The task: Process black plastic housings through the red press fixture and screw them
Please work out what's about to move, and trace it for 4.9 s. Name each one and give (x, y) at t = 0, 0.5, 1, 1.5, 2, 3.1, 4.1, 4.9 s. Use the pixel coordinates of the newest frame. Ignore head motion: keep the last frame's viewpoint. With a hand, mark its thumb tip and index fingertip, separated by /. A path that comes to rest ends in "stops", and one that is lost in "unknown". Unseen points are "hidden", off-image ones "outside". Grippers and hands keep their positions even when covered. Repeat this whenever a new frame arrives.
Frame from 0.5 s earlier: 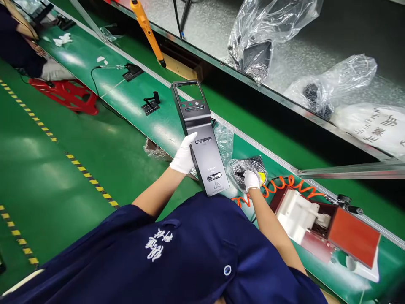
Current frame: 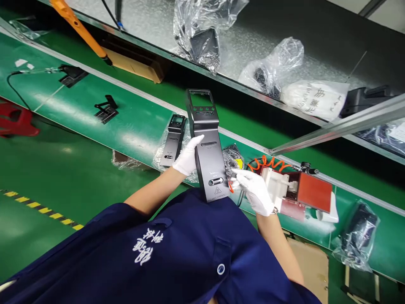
long black plastic housing: (208, 145) (225, 158) (228, 156) (228, 155) (228, 155) (226, 158) (225, 158) (213, 151)
small black insert part: (232, 171) (231, 193) (234, 195) (233, 195) (232, 196) (230, 191) (230, 196) (236, 192)
left hand: (203, 135)/(210, 137) (224, 146)/(232, 150) (224, 147)/(233, 148) (227, 147)/(236, 151) (226, 148)/(235, 152) (225, 150)/(230, 153) (225, 152)/(230, 155) (214, 150)/(214, 147)
right hand: (235, 176)/(229, 171) (233, 192)/(230, 188) (253, 192)/(246, 189) (234, 197)/(236, 196) (233, 198)/(234, 194) (234, 198)/(230, 193) (230, 201)/(235, 196) (239, 194)/(240, 195)

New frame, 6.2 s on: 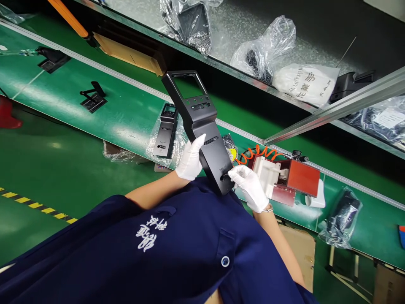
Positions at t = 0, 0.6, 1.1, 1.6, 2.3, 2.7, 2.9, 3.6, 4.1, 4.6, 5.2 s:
long black plastic housing: (205, 137) (209, 138) (214, 138) (217, 140) (188, 109) (192, 111) (195, 116) (264, 195) (302, 241) (275, 234) (266, 231)
left hand: (205, 134)/(206, 129) (207, 132)/(211, 133) (214, 133)/(218, 135) (218, 135)/(219, 139) unknown
right hand: (228, 172)/(231, 177) (226, 172)/(231, 176) (225, 177)/(225, 170) (223, 182)/(224, 172) (218, 173)/(234, 158) (222, 163)/(235, 157) (235, 163)/(246, 152) (318, 173)/(301, 160) (318, 234)/(298, 201) (275, 243)/(269, 218) (269, 241)/(262, 218)

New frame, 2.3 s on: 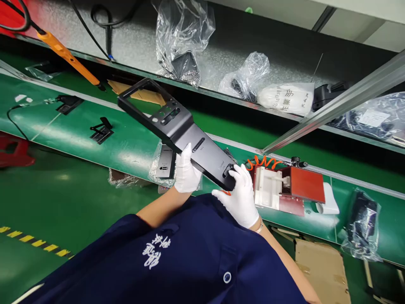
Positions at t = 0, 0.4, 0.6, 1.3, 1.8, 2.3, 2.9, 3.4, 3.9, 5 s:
long black plastic housing: (182, 135) (186, 136) (189, 140) (262, 207) (313, 253) (287, 250) (278, 246) (273, 219) (274, 212) (274, 212)
right hand: (217, 189)/(231, 172) (220, 179)/(232, 171) (232, 178)/(242, 165) (312, 178)/(296, 166) (329, 244)/(304, 209) (289, 260)/(279, 232) (283, 259)/(272, 232) (275, 221)/(270, 212) (301, 212)/(303, 203) (266, 264)/(257, 251)

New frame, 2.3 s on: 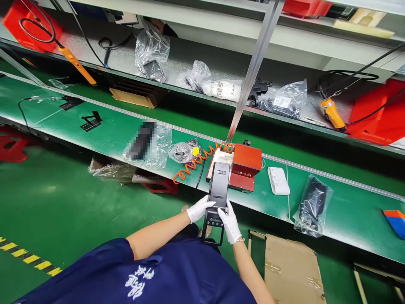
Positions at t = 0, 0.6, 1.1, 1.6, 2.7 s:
long black plastic housing: (217, 199) (212, 200) (217, 184) (218, 178) (218, 178)
left hand: (217, 203)/(219, 197) (213, 201)/(215, 198) (216, 180)/(219, 184) (203, 181)/(203, 173) (177, 207)/(182, 201)
right hand: (217, 207)/(226, 199) (213, 209)/(221, 202) (220, 187)/(223, 187) (241, 178)/(248, 175) (200, 216)/(201, 214)

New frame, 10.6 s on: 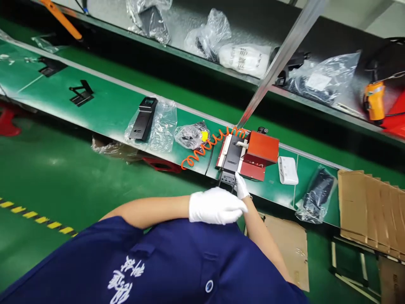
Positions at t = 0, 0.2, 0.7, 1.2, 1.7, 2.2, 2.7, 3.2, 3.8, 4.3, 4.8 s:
long black plastic housing: (230, 167) (230, 165) (226, 181) (230, 195) (276, 285) (230, 200) (195, 135) (170, 99) (249, 153) (256, 154) (263, 155)
left hand: (235, 211)/(240, 211) (216, 197)/(222, 198) (215, 199)/(220, 199) (217, 200)/(219, 197) (246, 295)/(243, 270) (231, 226)/(223, 209) (191, 165)/(188, 160) (176, 126)/(174, 130) (214, 149)/(216, 146) (230, 157)/(232, 152) (196, 129)/(206, 122)
right hand: (235, 172)/(231, 175) (232, 174)/(231, 175) (225, 190)/(228, 189) (231, 212)/(231, 210) outside/(288, 265) (237, 266)/(242, 215) (200, 192)/(213, 167) (193, 169)/(201, 160) (317, 153)/(310, 135) (306, 169)/(296, 155) unknown

